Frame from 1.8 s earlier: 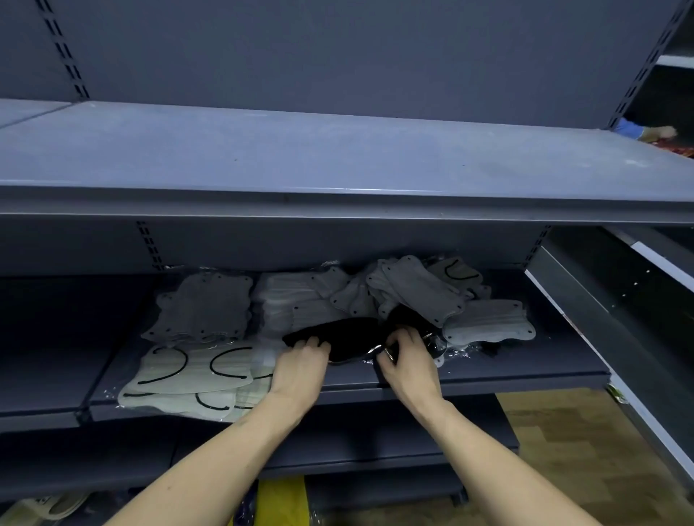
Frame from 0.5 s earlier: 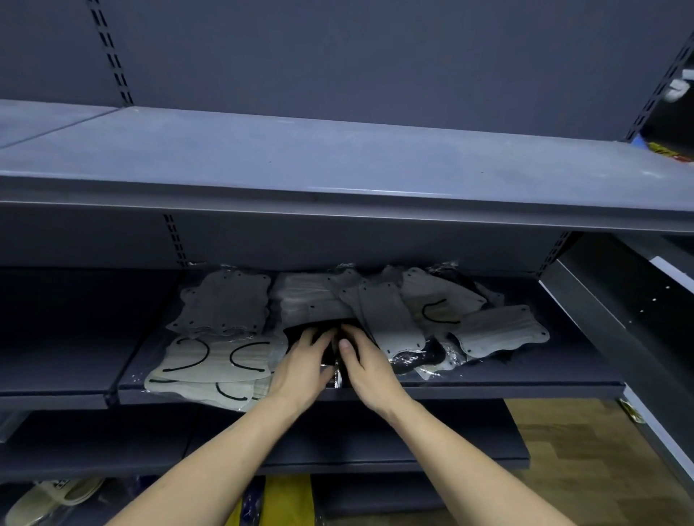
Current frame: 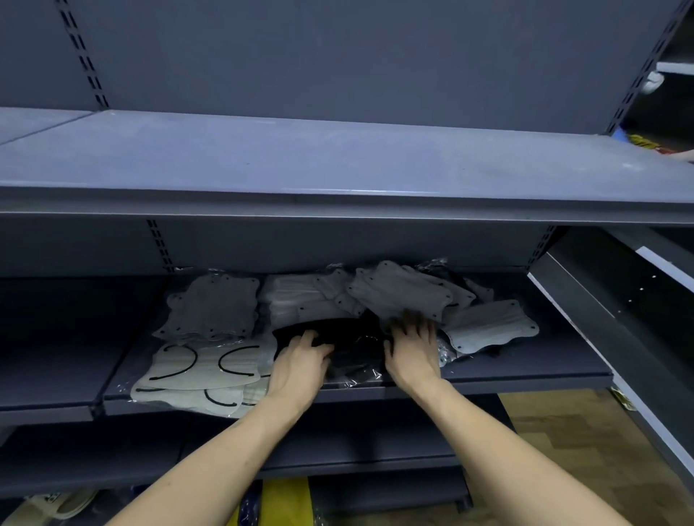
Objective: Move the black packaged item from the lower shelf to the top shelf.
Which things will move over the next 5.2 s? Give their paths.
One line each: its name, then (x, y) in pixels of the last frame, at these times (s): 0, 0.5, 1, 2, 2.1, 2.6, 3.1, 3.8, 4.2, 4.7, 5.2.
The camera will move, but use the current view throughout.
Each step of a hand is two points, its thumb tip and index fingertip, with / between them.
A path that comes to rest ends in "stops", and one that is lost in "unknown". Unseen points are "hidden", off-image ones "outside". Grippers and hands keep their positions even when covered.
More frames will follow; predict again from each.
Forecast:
stack of black packaged masks: (336, 345) (335, 339) (335, 335) (336, 341) (333, 345) (332, 353) (335, 364) (330, 365) (334, 376) (342, 359) (349, 369)
left hand: (324, 356)/(332, 342) (289, 347)/(301, 321) (305, 350)/(314, 344) (315, 372)/(312, 349) (328, 382)/(309, 346) (331, 392)/(319, 341) (329, 395)/(322, 345) (323, 393)/(325, 339) (311, 401)/(329, 348) (299, 377)/(331, 343) (310, 380)/(334, 342)
right hand: (387, 337)/(392, 317) (363, 353)/(359, 338) (352, 360)/(363, 351) (332, 381)/(324, 363) (335, 378)/(339, 338) (335, 377)/(338, 348) (337, 398)/(349, 360) (338, 395)/(325, 364) (345, 404)/(340, 361) (378, 390)/(371, 331) (383, 393)/(373, 339)

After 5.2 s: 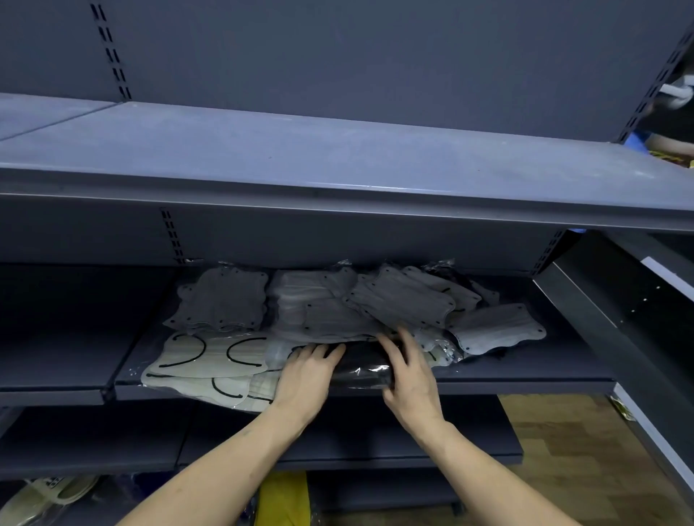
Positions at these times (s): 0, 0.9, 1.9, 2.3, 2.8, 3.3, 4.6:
stack of black packaged masks: (356, 364) (354, 359) (384, 332) (384, 321) (360, 323) (382, 329) (496, 366)
light gray packaged mask: (497, 329) (497, 329) (512, 327) (503, 328) (432, 323) (401, 356) (397, 336)
left hand: (316, 374)/(342, 337) (319, 386)/(335, 347) (343, 350)/(363, 314) (349, 342)/(363, 304) (327, 340)/(337, 305) (355, 366)/(365, 319) (477, 393)/(469, 350)
right hand: (388, 390)/(380, 336) (384, 392)/(371, 341) (419, 361)/(432, 324) (451, 349)/(464, 323) (399, 348)/(394, 345) (399, 372)/(403, 365) (534, 390)/(524, 379)

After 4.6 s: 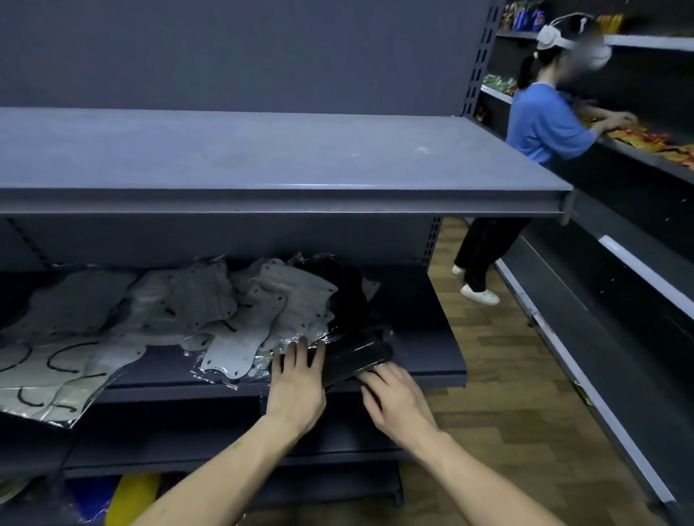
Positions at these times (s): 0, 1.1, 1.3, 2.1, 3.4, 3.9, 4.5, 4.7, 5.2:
stack of black packaged masks: (334, 363) (336, 371) (334, 374) (339, 371) (350, 368) (339, 373) (343, 381) stops
left hand: (313, 392)/(315, 346) (308, 387)/(329, 364) (314, 410)/(331, 361) (322, 391)/(336, 344) (326, 404)/(344, 354) (325, 415)/(333, 383) (337, 406)/(330, 350) (334, 412)/(334, 346) (312, 405)/(331, 359)
right hand: (364, 387)/(360, 376) (364, 354)/(366, 340) (357, 343)/(354, 325) (374, 332)/(387, 309) (376, 404)/(358, 363) (339, 400)/(357, 343) (350, 404)/(365, 336) (352, 397)/(368, 345) (374, 394)/(368, 346)

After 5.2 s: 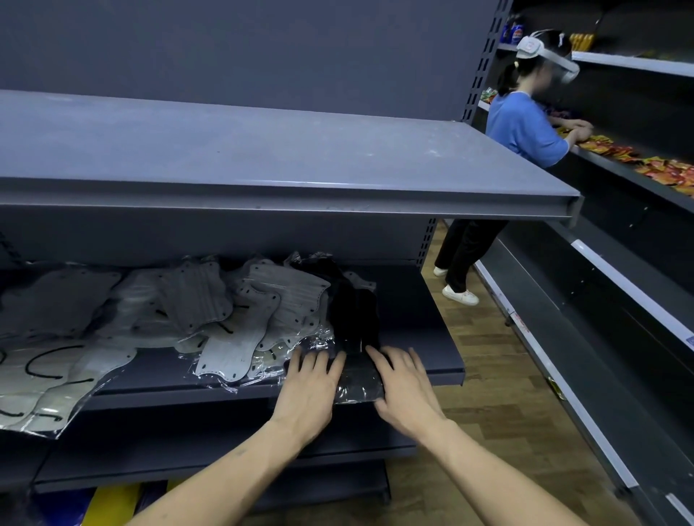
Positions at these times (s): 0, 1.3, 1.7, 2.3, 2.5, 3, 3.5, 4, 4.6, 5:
stack of black packaged masks: (349, 379) (358, 361) (358, 370) (351, 373) (355, 372) (346, 380) (351, 381) (357, 378) (310, 423) (159, 520)
left hand: (315, 406)/(333, 359) (351, 373)/(343, 341) (360, 397)/(339, 340) (348, 415)/(343, 349) (339, 402)/(345, 346) (328, 400)/(331, 342) (323, 410)/(334, 354) (321, 400)/(336, 360) (259, 452)/(283, 398) outside/(139, 494)
right hand: (376, 394)/(370, 346) (351, 411)/(354, 402) (361, 402)/(367, 346) (380, 391)/(356, 351) (382, 398)/(357, 357) (360, 405)/(371, 339) (364, 403)/(365, 346) (384, 406)/(368, 354) (339, 480)/(326, 400) outside/(189, 475)

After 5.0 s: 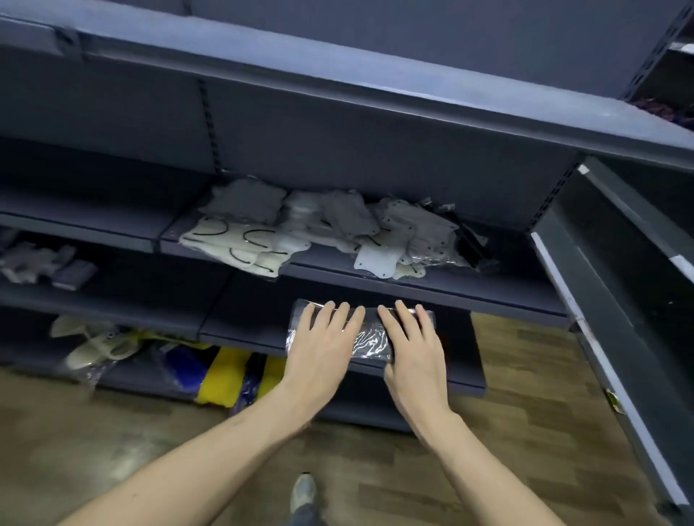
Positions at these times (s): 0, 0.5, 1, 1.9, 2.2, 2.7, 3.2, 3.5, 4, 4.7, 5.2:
stack of black packaged masks: (362, 333) (165, 347) outside outside outside outside outside outside outside outside outside
left hand: (332, 345)/(352, 314) (89, 387)/(97, 340) outside outside outside outside outside outside outside outside outside
right hand: (392, 371)/(383, 311) (184, 377)/(130, 331) outside outside outside outside outside outside outside outside outside

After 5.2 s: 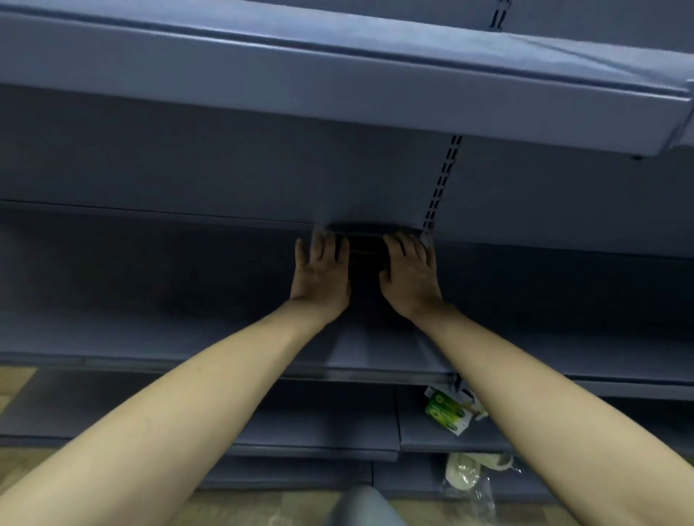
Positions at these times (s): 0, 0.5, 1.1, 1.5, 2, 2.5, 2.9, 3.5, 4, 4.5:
left hand: (347, 275)/(342, 234) (369, 385)/(370, 338) outside/(593, 472) outside outside outside outside outside outside outside
right hand: (386, 268)/(389, 232) (408, 371)/(409, 332) (658, 525)/(636, 502) outside outside outside outside outside outside outside

